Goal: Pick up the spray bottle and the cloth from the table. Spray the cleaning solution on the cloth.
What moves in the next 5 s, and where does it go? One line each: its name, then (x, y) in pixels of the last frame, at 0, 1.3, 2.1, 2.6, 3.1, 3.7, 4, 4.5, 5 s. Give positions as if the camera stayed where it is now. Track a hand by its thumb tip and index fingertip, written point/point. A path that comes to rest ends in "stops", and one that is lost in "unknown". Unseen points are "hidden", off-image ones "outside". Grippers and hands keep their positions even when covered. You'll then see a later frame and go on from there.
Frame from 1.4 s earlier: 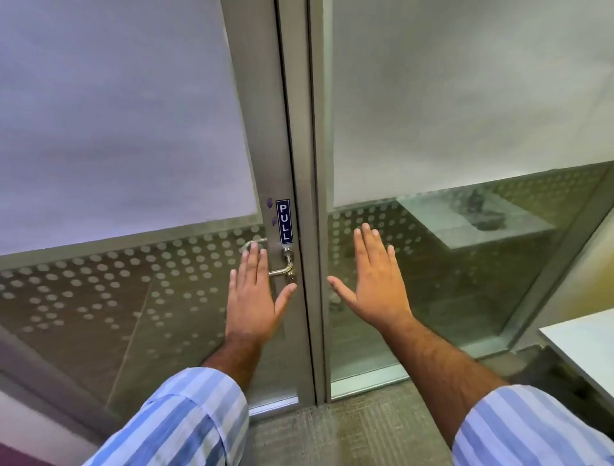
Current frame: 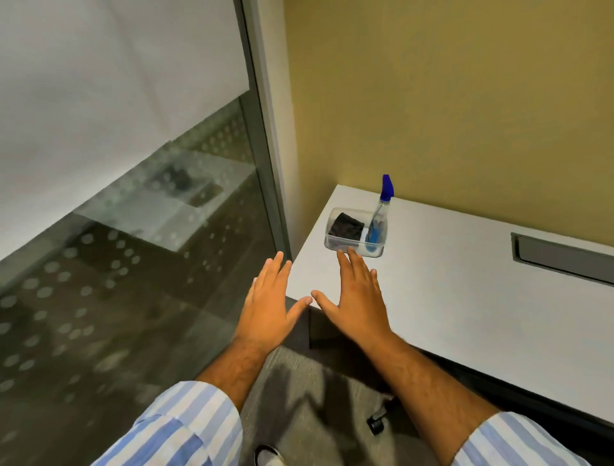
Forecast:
spray bottle with blue nozzle: (380, 218) (380, 218) (378, 217) (378, 217) (377, 216) (382, 211) (382, 202) (380, 208) (380, 218)
dark gray cloth: (346, 228) (346, 228) (352, 226) (352, 229) (355, 231) (352, 206) (345, 202) (346, 197) (342, 201)
left hand: (312, 293)/(287, 256) (335, 218)/(327, 205) (345, 220)/(340, 219) (353, 217)/(345, 222) (346, 220)/(343, 220) (337, 196)/(340, 197) (330, 187)/(335, 194) (333, 190)/(338, 188) (330, 195)/(333, 195)
right hand: (311, 286)/(341, 247) (371, 211)/(390, 204) (371, 206)/(384, 199) (373, 203)/(381, 202) (371, 203)/(379, 204) (377, 192)/(382, 190) (377, 183)/(381, 183) (363, 174)/(362, 172) (355, 178)/(358, 188)

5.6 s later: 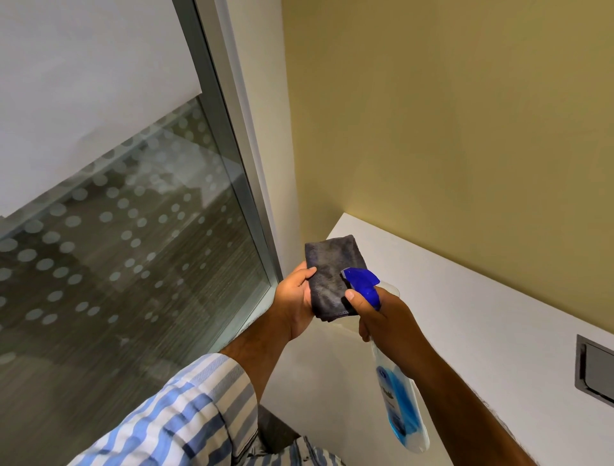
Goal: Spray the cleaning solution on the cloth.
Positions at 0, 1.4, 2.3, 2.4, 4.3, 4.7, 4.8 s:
spray bottle with blue nozzle: (388, 365) (390, 376) (392, 299) (391, 281) (384, 291) stops
dark gray cloth: (333, 277) (328, 281) (327, 289) (325, 291) (310, 297) (301, 306) (293, 312)
left hand: (313, 270)/(323, 260) (307, 275)/(316, 264) (305, 280)/(312, 268) (304, 282)/(310, 270) (289, 290)/(294, 276) (275, 300)/(282, 282) (266, 305)/(275, 288)
right hand: (351, 295)/(359, 311) (339, 301)/(349, 310) (388, 254)/(390, 241) (392, 244)/(395, 229) (334, 303)/(330, 304) (308, 319)/(301, 304) (303, 322)/(297, 305)

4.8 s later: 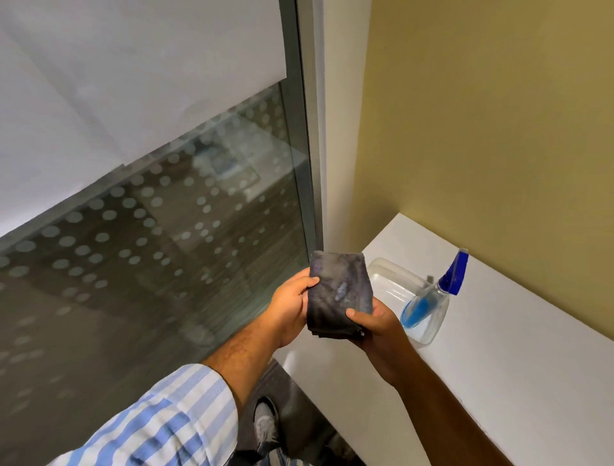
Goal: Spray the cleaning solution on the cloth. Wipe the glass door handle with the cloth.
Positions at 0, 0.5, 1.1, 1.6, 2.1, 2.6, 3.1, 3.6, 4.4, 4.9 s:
dark gray cloth: (340, 294) (297, 315) (196, 377) (27, 448) outside outside outside outside outside outside
left hand: (315, 283)/(325, 269) (269, 298)/(287, 296) (165, 358)/(186, 345) outside/(16, 430) outside outside outside outside unknown
right hand: (349, 305)/(344, 288) (298, 334)/(295, 312) (193, 408)/(196, 375) outside/(22, 457) outside outside outside outside outside outside

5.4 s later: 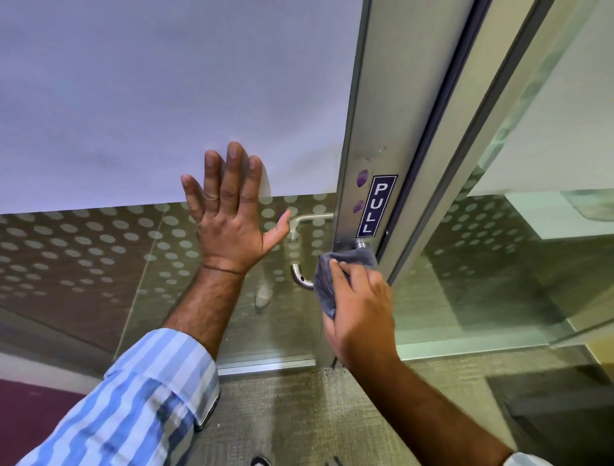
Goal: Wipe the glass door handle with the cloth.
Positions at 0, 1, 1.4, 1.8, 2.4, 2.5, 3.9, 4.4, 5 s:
dark gray cloth: (339, 276) (324, 275) (388, 267) (344, 278) (303, 259) (299, 265) (342, 275) (356, 270) (396, 285)
right hand: (324, 307)/(337, 265) (326, 297)/(315, 278) (391, 283)/(394, 257) (334, 301)/(332, 274) (305, 284)/(293, 256) (301, 295)/(285, 265) (349, 290)/(333, 270) (364, 293)/(352, 258) (411, 274)/(395, 255)

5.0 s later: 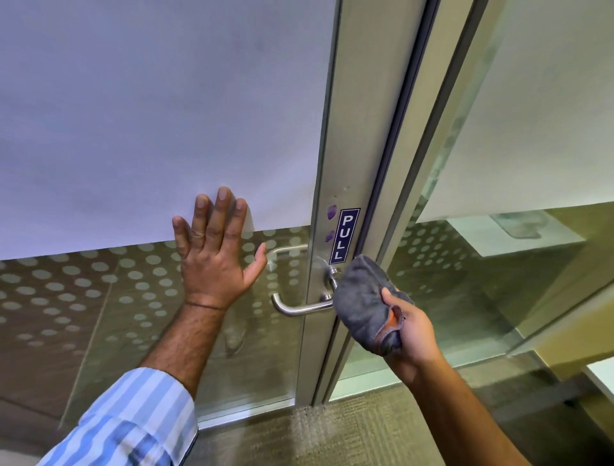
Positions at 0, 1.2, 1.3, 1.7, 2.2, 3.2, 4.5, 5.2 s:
dark gray cloth: (368, 305) (325, 218) (324, 223) (321, 258) (370, 228) (311, 285) (320, 285) (330, 259)
right hand: (380, 293)/(365, 278) (323, 245)/(330, 211) (322, 255)/(328, 217) (334, 282)/(327, 255) (379, 253)/(381, 226) (324, 310)/(309, 281) (339, 296)/(317, 295) (335, 280)/(318, 258)

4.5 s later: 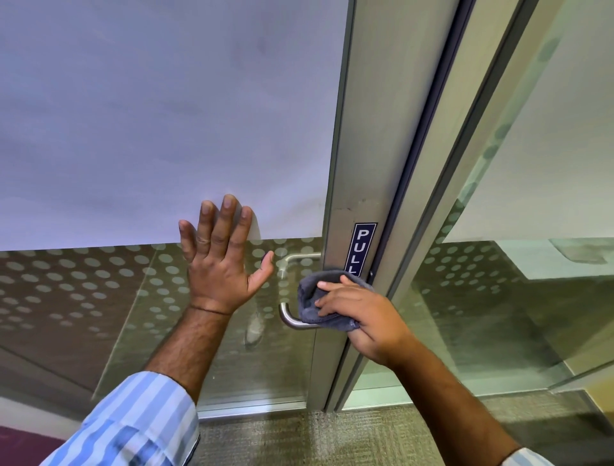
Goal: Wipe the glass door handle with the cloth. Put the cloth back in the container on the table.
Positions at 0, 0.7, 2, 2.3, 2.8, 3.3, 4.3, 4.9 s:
dark gray cloth: (329, 299) (341, 273) (373, 339) (392, 369) (479, 407) outside outside outside
left hand: (268, 245)/(240, 203) (267, 245)/(240, 202) (269, 253)/(238, 203) (272, 258)/(239, 204) (360, 313)/(338, 255) (599, 435)/(559, 366) outside outside
right hand: (349, 313)/(324, 310) (345, 296)/(328, 271) (377, 337)/(372, 317) (394, 369)/(389, 344) (491, 413)/(480, 386) outside outside outside

